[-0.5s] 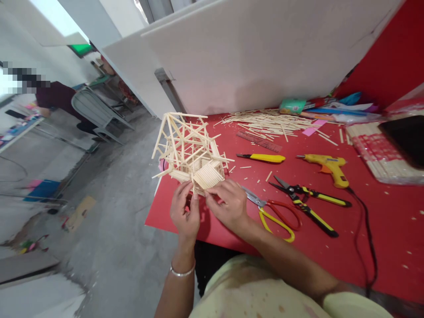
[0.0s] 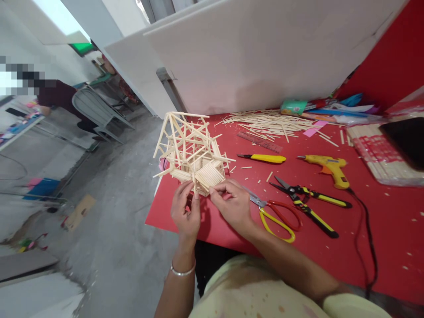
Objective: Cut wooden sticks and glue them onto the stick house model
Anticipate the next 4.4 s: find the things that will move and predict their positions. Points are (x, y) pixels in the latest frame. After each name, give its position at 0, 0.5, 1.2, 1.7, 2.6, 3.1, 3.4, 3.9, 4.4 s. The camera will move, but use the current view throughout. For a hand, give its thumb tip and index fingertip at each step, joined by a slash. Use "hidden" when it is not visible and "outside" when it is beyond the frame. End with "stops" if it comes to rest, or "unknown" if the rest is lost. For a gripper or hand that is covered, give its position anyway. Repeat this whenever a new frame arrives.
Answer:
short wooden stick: (202, 186) (208, 198) (224, 211) (234, 210) (233, 211) (230, 213) (231, 215) (234, 216) (242, 228)
black and yellow snips: (302, 199) (302, 199) (302, 199) (302, 199) (291, 206) (250, 216) (247, 217) (248, 220) (251, 225)
left hand: (196, 195)/(194, 184) (202, 206)/(204, 209) (230, 218)/(229, 224) (238, 218)/(239, 223) (236, 217)/(237, 224) (231, 221)/(235, 227) (231, 221)/(235, 228) (234, 225)/(240, 227) (237, 235)/(244, 233)
right hand: (214, 189)/(214, 195) (214, 206)/(214, 205) (267, 204)/(263, 195) (269, 161)/(271, 159) (286, 225)/(284, 208) (259, 230)/(256, 197) (256, 231)/(253, 198) (257, 237)/(251, 204) (258, 244)/(245, 217)

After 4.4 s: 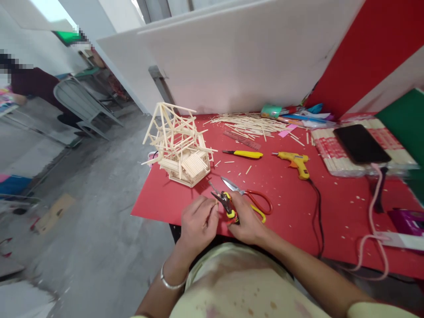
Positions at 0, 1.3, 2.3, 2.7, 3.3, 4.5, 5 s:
short wooden stick: (217, 203) (205, 231) (207, 220) (207, 221) (204, 219) (221, 215) (209, 207)
black and yellow snips: (227, 205) (220, 243) (226, 229) (221, 230) (218, 228) (236, 232) (273, 192)
left hand: (213, 209)/(219, 207) (206, 232)/(210, 235) (208, 225)/(214, 224) (206, 222)/(212, 225) (204, 221)/(211, 223) (221, 221)/(223, 228) (213, 211)/(212, 215)
right hand: (232, 220)/(223, 198) (225, 257)/(215, 225) (227, 245)/(218, 222) (227, 246)/(217, 213) (225, 245)/(215, 213) (228, 247)/(224, 230) (270, 199)/(283, 187)

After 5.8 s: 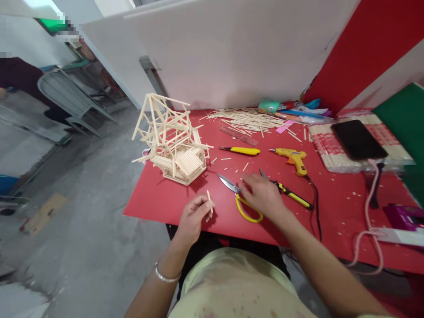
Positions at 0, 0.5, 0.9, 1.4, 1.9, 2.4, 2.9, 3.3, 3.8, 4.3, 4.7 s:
short wooden stick: (209, 200) (205, 195) (215, 196) (216, 198) (214, 200) (201, 191) (205, 189) (183, 185) (180, 179) (179, 174) (178, 174)
yellow utility knife: (242, 150) (235, 158) (237, 198) (238, 199) (260, 154) (240, 160) (240, 160) (240, 160) hidden hidden hidden
yellow hot glue gun: (293, 157) (293, 157) (293, 157) (293, 157) (293, 157) (293, 157) (293, 157) (298, 153) (214, 146) (199, 148) (198, 148)
left hand: (211, 202)/(211, 208) (206, 197)/(205, 203) (215, 200)/(216, 205) (216, 202)/(216, 207) (212, 206)/(213, 210) (204, 193)/(205, 196) (208, 194)/(210, 193) (186, 192)/(189, 195) (184, 187)/(186, 188) (182, 181)/(184, 184) (181, 181)/(184, 185)
right hand: (242, 184)/(239, 176) (239, 166)/(237, 155) (238, 205)/(236, 190) (238, 207)/(236, 192) (260, 157)/(263, 154) (224, 194)/(223, 190) (293, 167)/(306, 163) (298, 164)/(305, 165) (206, 162)/(220, 152) (195, 159)/(205, 145) (194, 160)/(205, 145)

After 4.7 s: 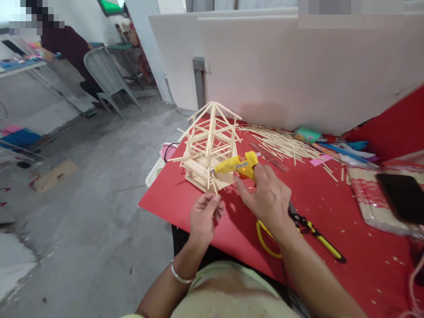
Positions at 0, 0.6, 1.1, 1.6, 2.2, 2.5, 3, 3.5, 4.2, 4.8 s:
yellow hot glue gun: (240, 165) (241, 166) (244, 168) (246, 169) (247, 173) (249, 176) (253, 180) (251, 178) (243, 166) (243, 166)
right hand: (238, 178)/(252, 165) (239, 178)/(253, 164) (240, 180)/(253, 170) (242, 182)/(254, 173) (243, 185)/(254, 177) (244, 189)/(256, 180) (247, 193)/(260, 185) (247, 191)/(259, 184) (245, 178)/(253, 166) (246, 178)/(253, 167)

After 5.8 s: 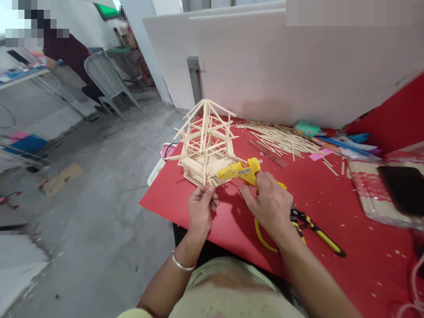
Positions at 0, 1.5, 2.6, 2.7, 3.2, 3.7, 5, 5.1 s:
yellow hot glue gun: (242, 171) (325, 193) (328, 197) stops
right hand: (247, 184)/(255, 172) (322, 194)/(331, 193) (217, 182)/(217, 185) (222, 186)/(221, 186) (235, 190)/(231, 188) (229, 189)/(225, 188) (219, 190)/(217, 187) (219, 190)/(217, 188)

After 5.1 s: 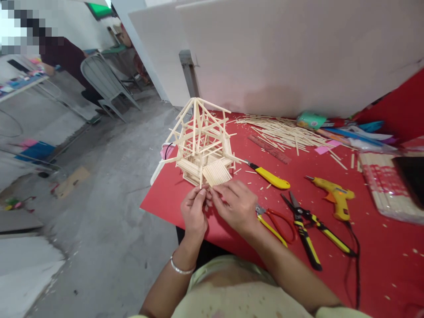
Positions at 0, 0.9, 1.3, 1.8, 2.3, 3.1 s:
left hand: (204, 190)/(206, 188) (203, 192)/(196, 186) (208, 191)/(203, 177) (210, 190)/(207, 176) stops

